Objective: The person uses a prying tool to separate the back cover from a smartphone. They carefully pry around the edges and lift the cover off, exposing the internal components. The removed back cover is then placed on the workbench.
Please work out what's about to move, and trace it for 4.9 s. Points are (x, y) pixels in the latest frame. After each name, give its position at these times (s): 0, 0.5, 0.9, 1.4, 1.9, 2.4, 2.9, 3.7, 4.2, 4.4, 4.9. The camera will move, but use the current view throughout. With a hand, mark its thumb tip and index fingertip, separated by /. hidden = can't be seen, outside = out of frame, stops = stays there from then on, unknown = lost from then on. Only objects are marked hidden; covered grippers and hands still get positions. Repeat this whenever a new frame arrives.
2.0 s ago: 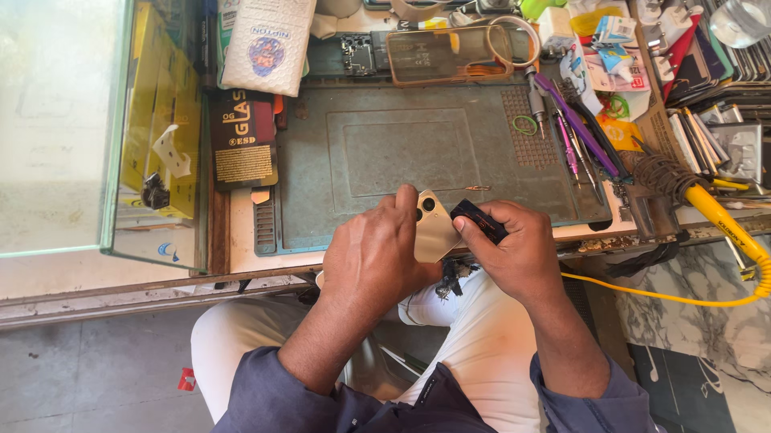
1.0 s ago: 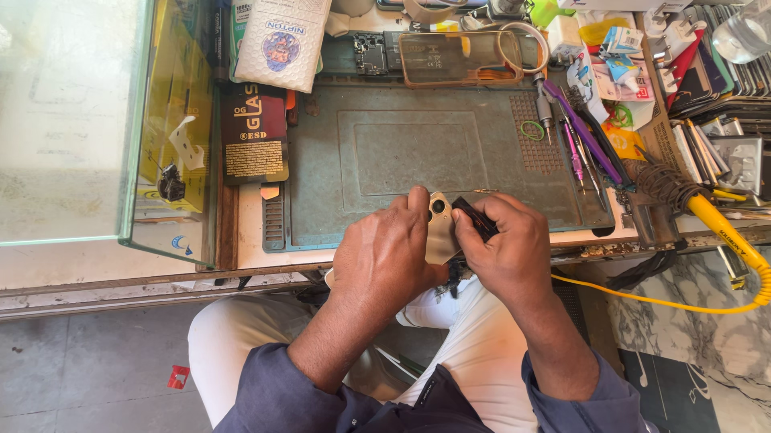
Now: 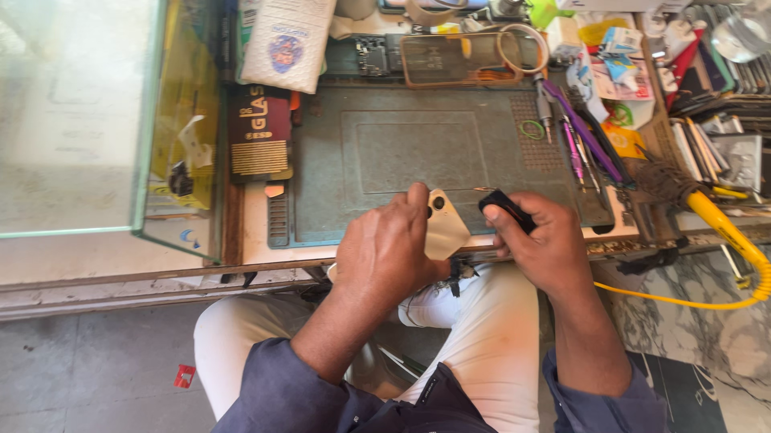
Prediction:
black and orange pry card: (507, 210) (502, 231) (517, 224) (511, 229) (495, 229) (492, 231) (489, 228) (510, 214) (511, 207) (507, 209) (500, 216)
right hand: (489, 213)/(491, 216) (484, 234)/(483, 230) (511, 229)/(489, 201) (496, 229)/(490, 218) (474, 225)/(478, 214) (469, 225)/(473, 215) (467, 220)/(470, 211) (496, 211)/(492, 205) (501, 220)/(505, 198) (492, 223)/(493, 216) (480, 226)/(485, 221)

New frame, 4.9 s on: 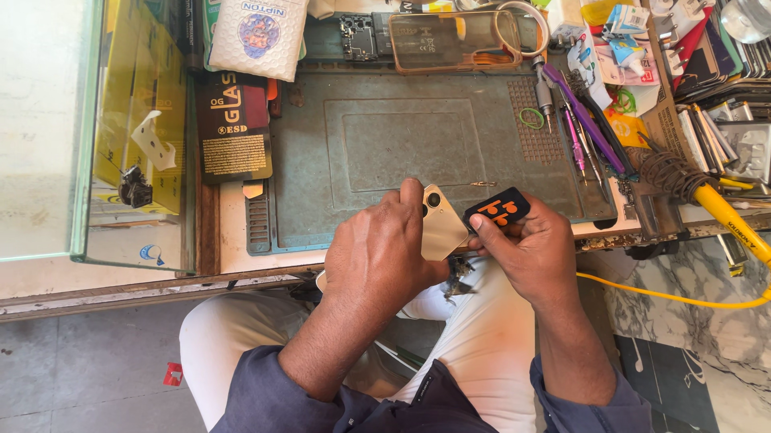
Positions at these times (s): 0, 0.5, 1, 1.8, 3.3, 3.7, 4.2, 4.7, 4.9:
gold smartphone: (423, 233) (424, 234) (425, 234) (422, 234) (386, 348) (378, 380) (372, 421) (379, 423) (380, 421)
black and orange pry card: (498, 210) (497, 214) (496, 219) (482, 220) (525, 218) (509, 247) (495, 173) (502, 158) (500, 170)
left hand: (441, 269)/(408, 212) (440, 268)/(409, 214) (441, 267)/(409, 212) (437, 268)/(406, 212) (433, 347)/(397, 293) (379, 315)/(388, 318) (365, 356)/(381, 357) (378, 358)/(384, 364) (385, 358)/(389, 354)
right hand: (476, 221)/(482, 215) (476, 222)/(481, 216) (473, 223)/(481, 221) (461, 220)/(467, 216) (497, 228)/(494, 220) (490, 264)/(501, 250) (491, 183)/(506, 145) (512, 162)/(515, 139) (515, 164)/(529, 133)

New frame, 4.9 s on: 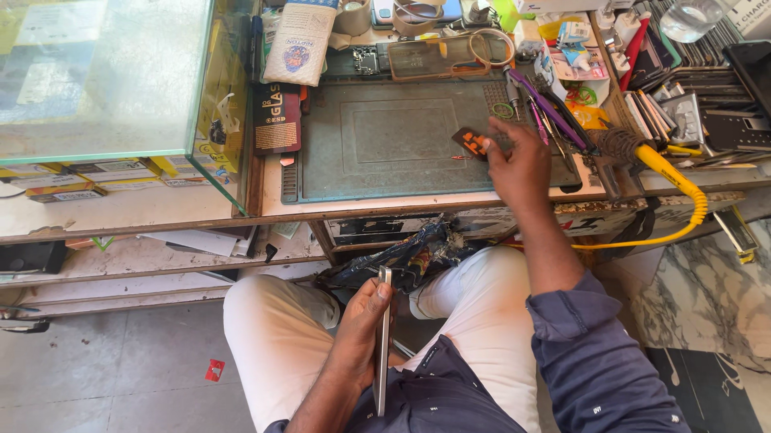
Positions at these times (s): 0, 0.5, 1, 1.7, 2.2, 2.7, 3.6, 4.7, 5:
gold smartphone: (383, 342) (379, 344) (388, 344) (389, 345) (389, 343) (385, 340) (402, 357) (406, 350) (407, 348)
small metal razor blade: (319, 100) (336, 112) (352, 123) (352, 136) (351, 129) (381, 174) (454, 280) (439, 291) (439, 291)
left hand: (385, 284)/(391, 293) (382, 291)/(389, 295) (396, 299)/(406, 293) (401, 295)/(412, 297) (405, 296)/(409, 295) (400, 311)/(390, 290) (409, 335)/(439, 285) (407, 304)/(408, 276) (404, 306)/(419, 273)
right hand: (485, 140)/(492, 116) (336, 126)/(333, 101) (359, 127)/(344, 123) (360, 150)/(363, 121) (357, 148)/(357, 125) (428, 248)/(424, 232) (466, 291)/(459, 272) (451, 297)/(445, 283) (450, 297)/(444, 286)

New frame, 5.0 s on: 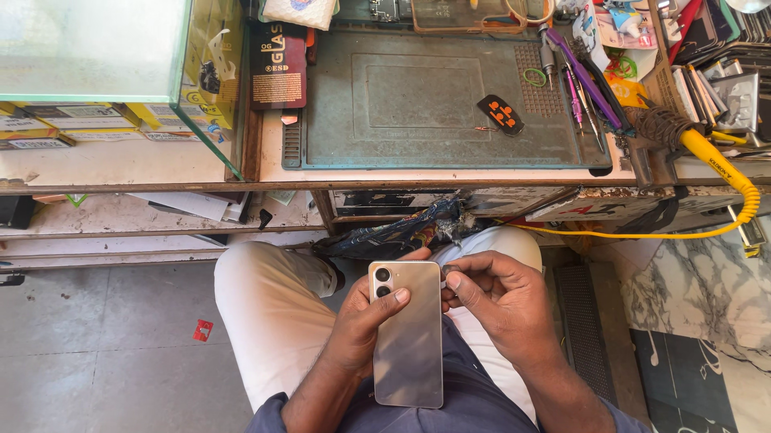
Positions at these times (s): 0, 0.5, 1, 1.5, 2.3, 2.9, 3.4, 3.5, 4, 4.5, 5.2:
gold smartphone: (406, 334) (407, 332) (408, 333) (415, 334) (430, 338) (429, 337) (440, 322) (436, 322) (430, 342) stops
small metal razor blade: (446, 277) (445, 275) (450, 268) (454, 268) (466, 280) (469, 279) (470, 282) stops
left hand: (406, 291)/(423, 254) (405, 284)/(425, 252) (411, 289)/(424, 252) (423, 295)/(431, 255) (446, 315)/(451, 278) (444, 310)/(456, 274) (457, 320)/(457, 272) (453, 317)/(452, 273) (447, 318)/(460, 282) (445, 314)/(454, 280) (446, 312)/(454, 278)
right hand: (455, 283)/(450, 271) (452, 283)/(450, 271) (454, 276)/(450, 266) (454, 274)/(454, 269) (470, 290)/(473, 293) (478, 287)/(469, 280) (472, 297)/(483, 292) (474, 294)/(482, 292) (479, 298)/(480, 297) (476, 296)/(474, 296) (472, 297)/(472, 299)

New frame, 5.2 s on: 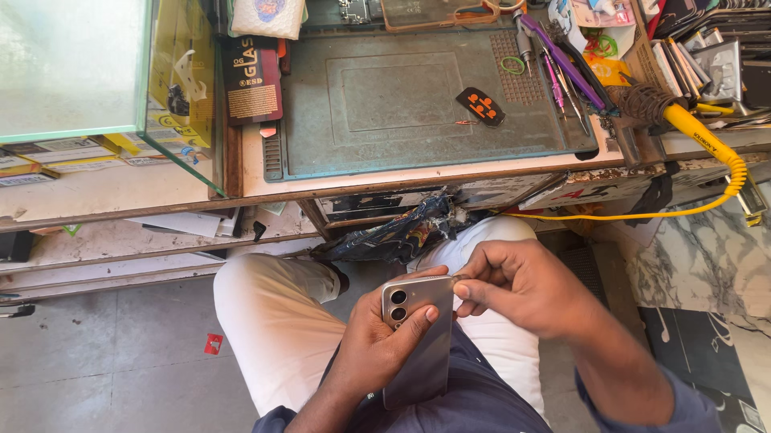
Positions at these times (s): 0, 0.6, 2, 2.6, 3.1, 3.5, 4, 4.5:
gold smartphone: (418, 339) (418, 340) (416, 338) (410, 340) (409, 340) (401, 336) (395, 333) (396, 332)
black and orange pry card: (479, 106) (479, 106) (479, 106) (479, 106) (479, 106) (476, 104) (481, 120) (470, 243)
small metal razor blade: (458, 280) (459, 281) (449, 269) (429, 268) (425, 263) (402, 245) stops
left hand: (436, 310)/(444, 274) (435, 313)/(443, 277) (432, 301)/(441, 265) (406, 285)/(424, 271) (412, 272)/(417, 281) (394, 263)/(399, 270) stops
right hand: (464, 291)/(464, 293) (470, 286)/(462, 281) (461, 271)/(449, 271) (437, 266)/(424, 262) (428, 264)/(409, 251) (481, 102)/(493, 88) (475, 132)/(488, 126) (475, 241)/(467, 227)

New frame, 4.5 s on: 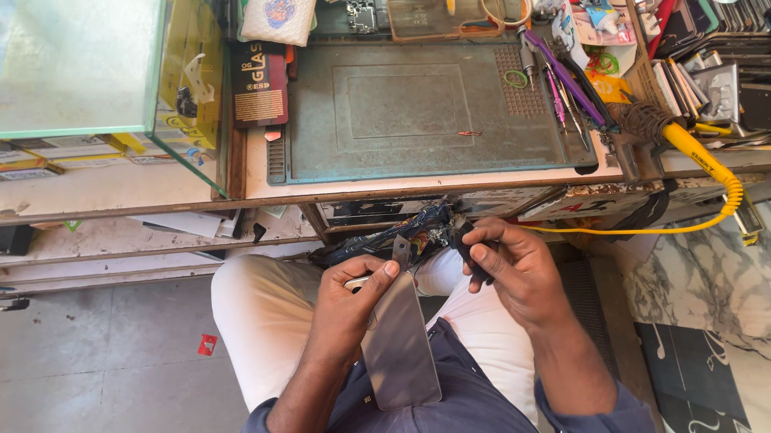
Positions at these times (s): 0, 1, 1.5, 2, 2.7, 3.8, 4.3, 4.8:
gold smartphone: (396, 338) (400, 347) (400, 349) (402, 351) (405, 353) (414, 353) (400, 343) (390, 331)
black and orange pry card: (473, 253) (456, 254) (454, 265) (453, 272) (456, 261) (469, 268) (437, 245) (419, 233)
small metal razor blade: (401, 251) (412, 261) (415, 264) (418, 268) (423, 269) (435, 274) (415, 133) (331, 70)
left hand: (394, 269)/(401, 278) (406, 275)/(410, 286) (412, 278)/(414, 289) (414, 285)/(416, 292) (421, 288)/(422, 293) (437, 292)/(438, 294) (400, 296)/(417, 266) (377, 282)/(403, 254)
right hand: (479, 250)/(471, 237) (450, 281)/(449, 263) (440, 294)/(440, 267) (440, 296)/(440, 274) (448, 291)/(442, 277) (445, 266)/(446, 264) (427, 118)/(424, 123) (340, 55)/(335, 53)

